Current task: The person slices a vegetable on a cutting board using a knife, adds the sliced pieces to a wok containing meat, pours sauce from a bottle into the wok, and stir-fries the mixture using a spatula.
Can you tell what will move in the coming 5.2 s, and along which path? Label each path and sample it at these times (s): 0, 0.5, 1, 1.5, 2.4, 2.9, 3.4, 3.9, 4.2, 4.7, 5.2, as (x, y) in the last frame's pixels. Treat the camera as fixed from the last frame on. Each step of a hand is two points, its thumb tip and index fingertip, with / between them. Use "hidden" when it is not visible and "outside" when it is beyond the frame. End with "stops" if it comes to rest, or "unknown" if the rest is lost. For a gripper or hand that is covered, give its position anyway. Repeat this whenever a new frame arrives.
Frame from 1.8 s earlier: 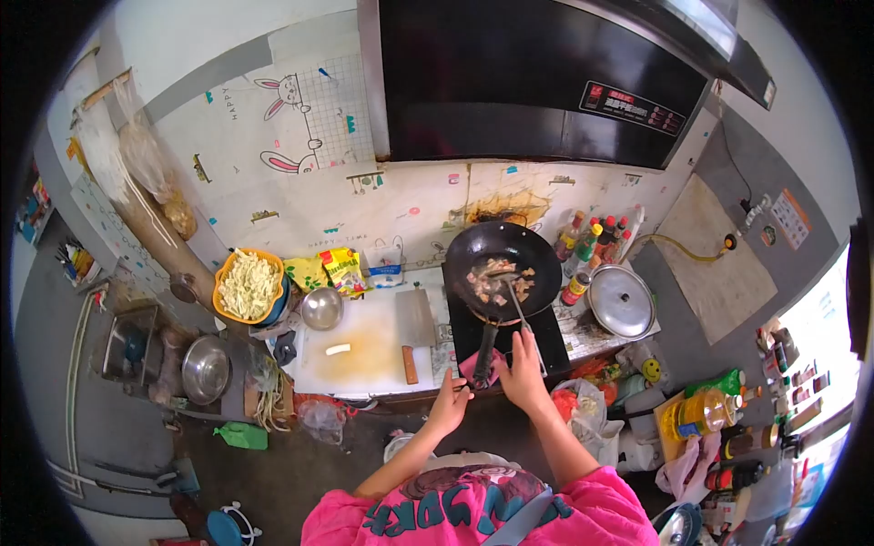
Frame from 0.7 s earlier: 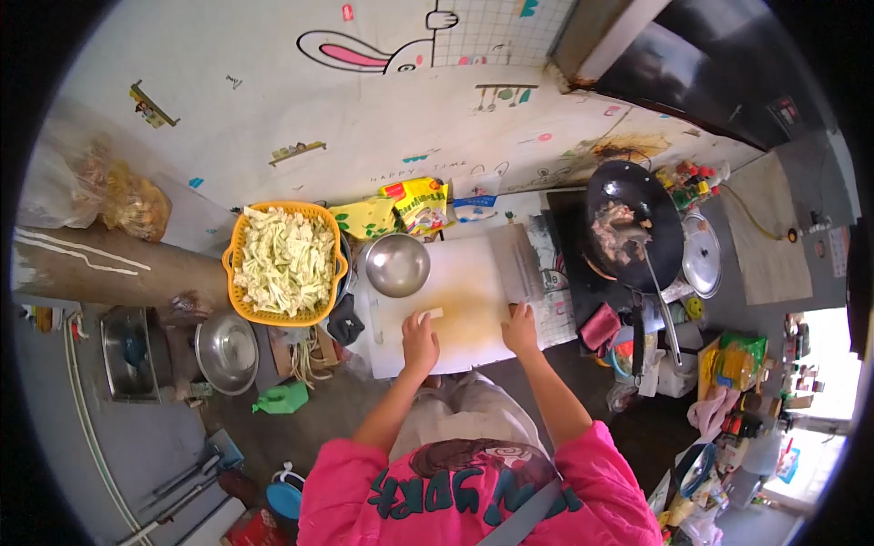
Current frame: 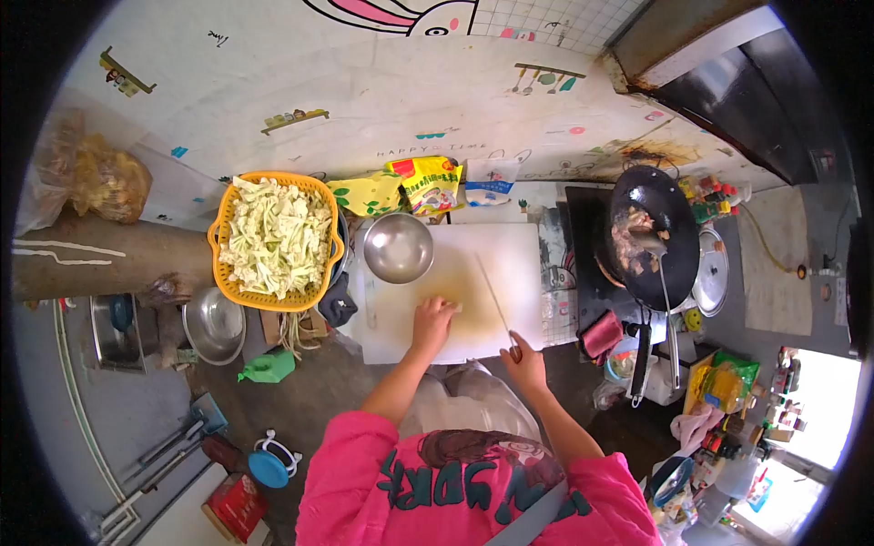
cleaver with wooden handle: (494, 300) (472, 328) (469, 321) (467, 315) (467, 321) (467, 325) (468, 326) (468, 324) (456, 313) (463, 321) (464, 321)
right hand: (505, 352)/(514, 332) (500, 379)/(501, 357) (492, 368)/(494, 349) (490, 365)/(491, 347) (488, 370)/(489, 352) (490, 376)/(490, 356) (494, 376)/(493, 357) (492, 374)/(492, 355) (480, 359)/(480, 341) (486, 369)/(487, 350) (485, 370)/(486, 353)

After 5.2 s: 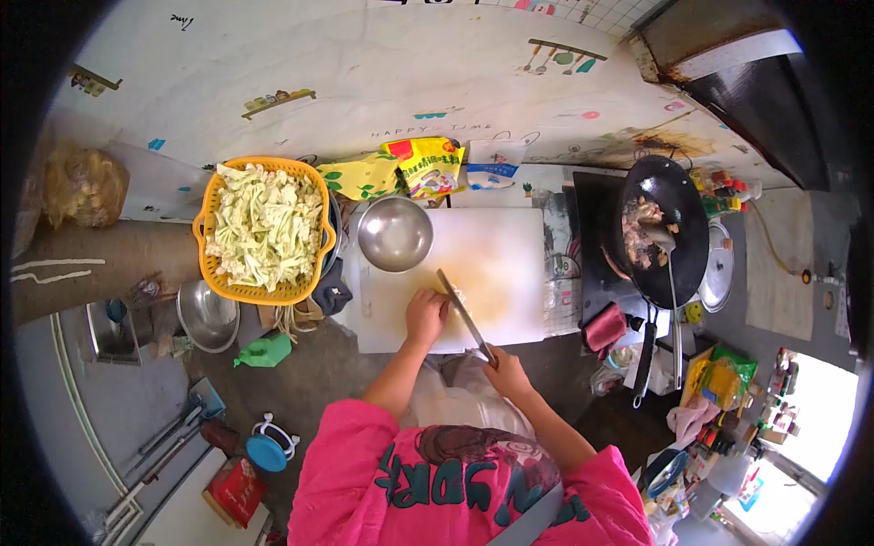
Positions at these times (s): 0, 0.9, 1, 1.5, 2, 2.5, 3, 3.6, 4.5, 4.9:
cleaver with wooden handle: (463, 311) (461, 308) (465, 316) (466, 318) (462, 313) (455, 303) (467, 325) (469, 336) (509, 323) (480, 320)
left hand: (445, 302)/(446, 300) (443, 300)/(443, 299) (444, 301)/(444, 300) (442, 300)/(443, 298) (442, 300)/(442, 299) (442, 305)/(442, 296) (398, 287)/(397, 278) (468, 300)/(468, 277) (455, 313)/(445, 282) (458, 314)/(448, 284)
right hand: (485, 364)/(486, 345) (487, 361)/(488, 341) (493, 369)/(493, 348) (494, 372)/(494, 352) (490, 366)/(490, 346) (478, 354)/(478, 334) (506, 365)/(501, 340) (513, 362)/(505, 340) (502, 366)/(505, 366) (474, 363)/(476, 359)

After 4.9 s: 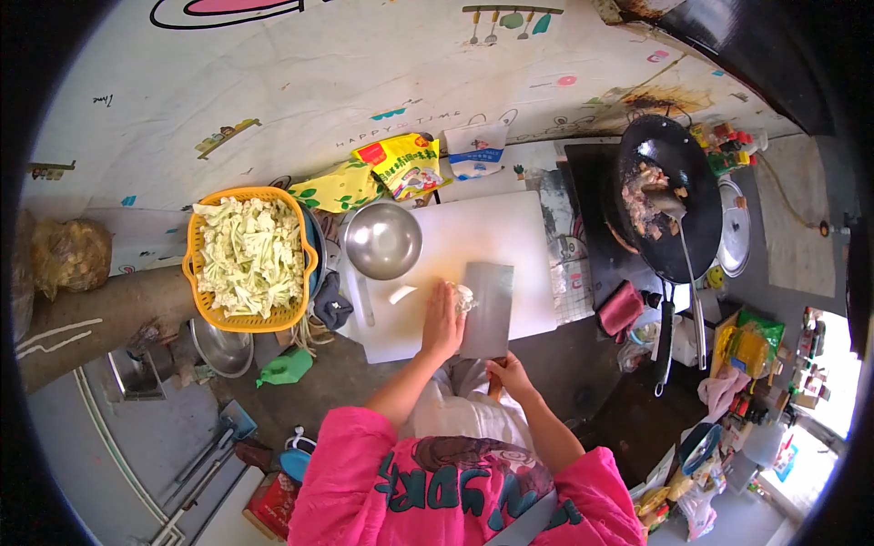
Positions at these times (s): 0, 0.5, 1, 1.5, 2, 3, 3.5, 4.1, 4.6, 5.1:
cleaver with wooden handle: (488, 315) (476, 305) (596, 288) (697, 297) (717, 306) (503, 253) (475, 255) (467, 248) (473, 257) (473, 257)
metal spatula: (687, 259) (687, 259) (687, 259) (687, 259) (687, 259) (687, 259) (687, 259) (687, 259) (679, 264) (665, 233)
white scallion slices: (464, 296) (466, 280) (617, 268) (716, 273) (706, 231) hidden hidden hidden hidden hidden
left hand: (462, 313)/(447, 284) (470, 311)/(456, 275) (589, 380)/(616, 330) (694, 330)/(714, 303) (713, 248)/(704, 213) (523, 372)/(505, 353) (492, 346)/(483, 327) (483, 341)/(470, 312) (606, 384)/(604, 353) (654, 385)/(644, 362)
right hand: (486, 361)/(488, 357) (482, 358)/(484, 352) (591, 371)/(594, 363) (696, 361)/(699, 353) (719, 367)/(720, 358) (519, 312)/(515, 315) (477, 308)/(475, 302) (527, 373)/(519, 357) (696, 368)/(724, 352) (712, 326)/(701, 321)

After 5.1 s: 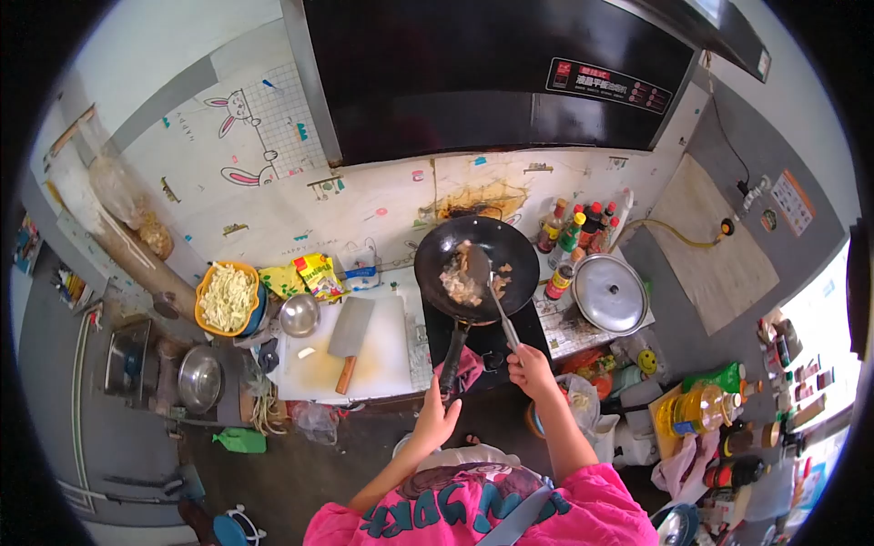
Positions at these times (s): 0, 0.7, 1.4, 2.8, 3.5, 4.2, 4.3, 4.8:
metal spatula: (498, 304) (491, 312) (544, 319) (539, 317) (491, 288) (510, 308) (519, 308) (548, 299)
left hand: (458, 402)/(432, 374) (463, 410)/(436, 381) (473, 411)/(453, 382) (476, 413)/(453, 385) unknown
right hand: (516, 344)/(506, 345) (509, 350)/(513, 326) (600, 354)/(593, 334) (599, 354)/(592, 335) (519, 321)/(519, 304) (556, 345)/(551, 323) (568, 344)/(561, 322) (601, 330)/(594, 312)

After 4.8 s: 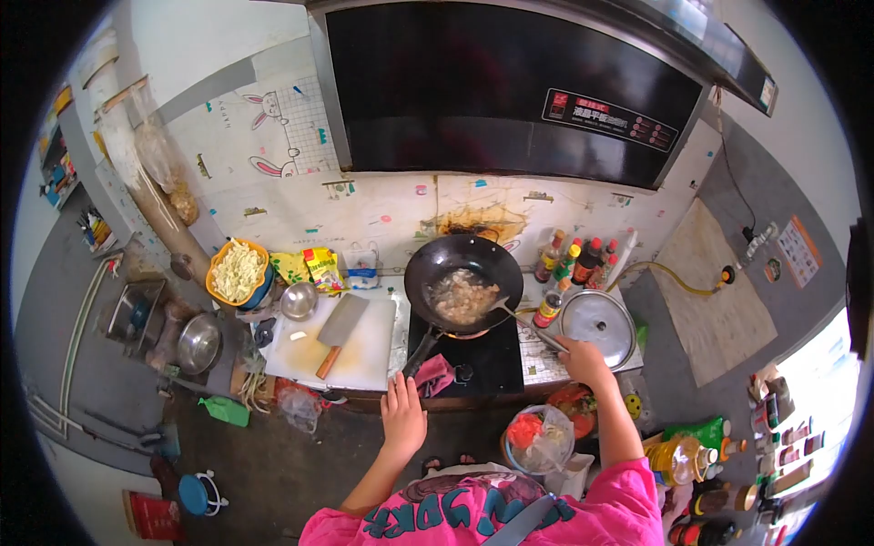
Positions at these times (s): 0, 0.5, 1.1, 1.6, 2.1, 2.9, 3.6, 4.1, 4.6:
metal spatula: (527, 324) (489, 299) (487, 324) (531, 330) (487, 327) (484, 320) (489, 332) (501, 339) (475, 324)
right hand: (563, 356)/(560, 337) (508, 327)/(509, 311) (514, 357)/(513, 338) (572, 362)/(567, 344) (519, 360)/(518, 344) (507, 352)/(507, 333) (520, 363)/(518, 342) (540, 371)/(538, 354) (494, 356)/(497, 337)

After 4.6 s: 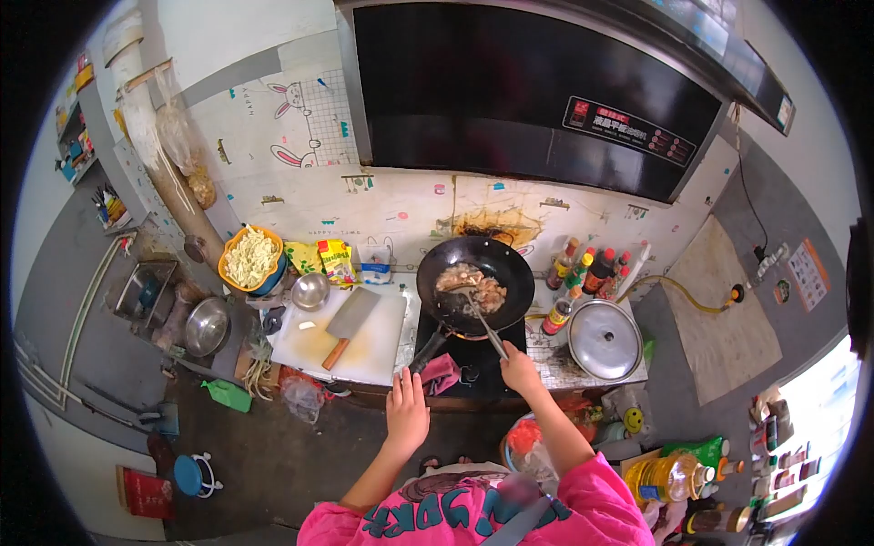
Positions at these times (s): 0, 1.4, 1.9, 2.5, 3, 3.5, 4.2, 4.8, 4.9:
metal spatula: (485, 325) (497, 302) (517, 327) (510, 324) (509, 324) (510, 313) (477, 307) (524, 328) (518, 327)
right hand: (501, 358)/(506, 340) (510, 332)/(511, 312) (542, 360)/(539, 340) (533, 356)/(530, 335) (535, 357)/(534, 338) (528, 349)/(531, 333) (491, 337)/(493, 320) (553, 365)/(551, 344) (544, 364)/(543, 345)

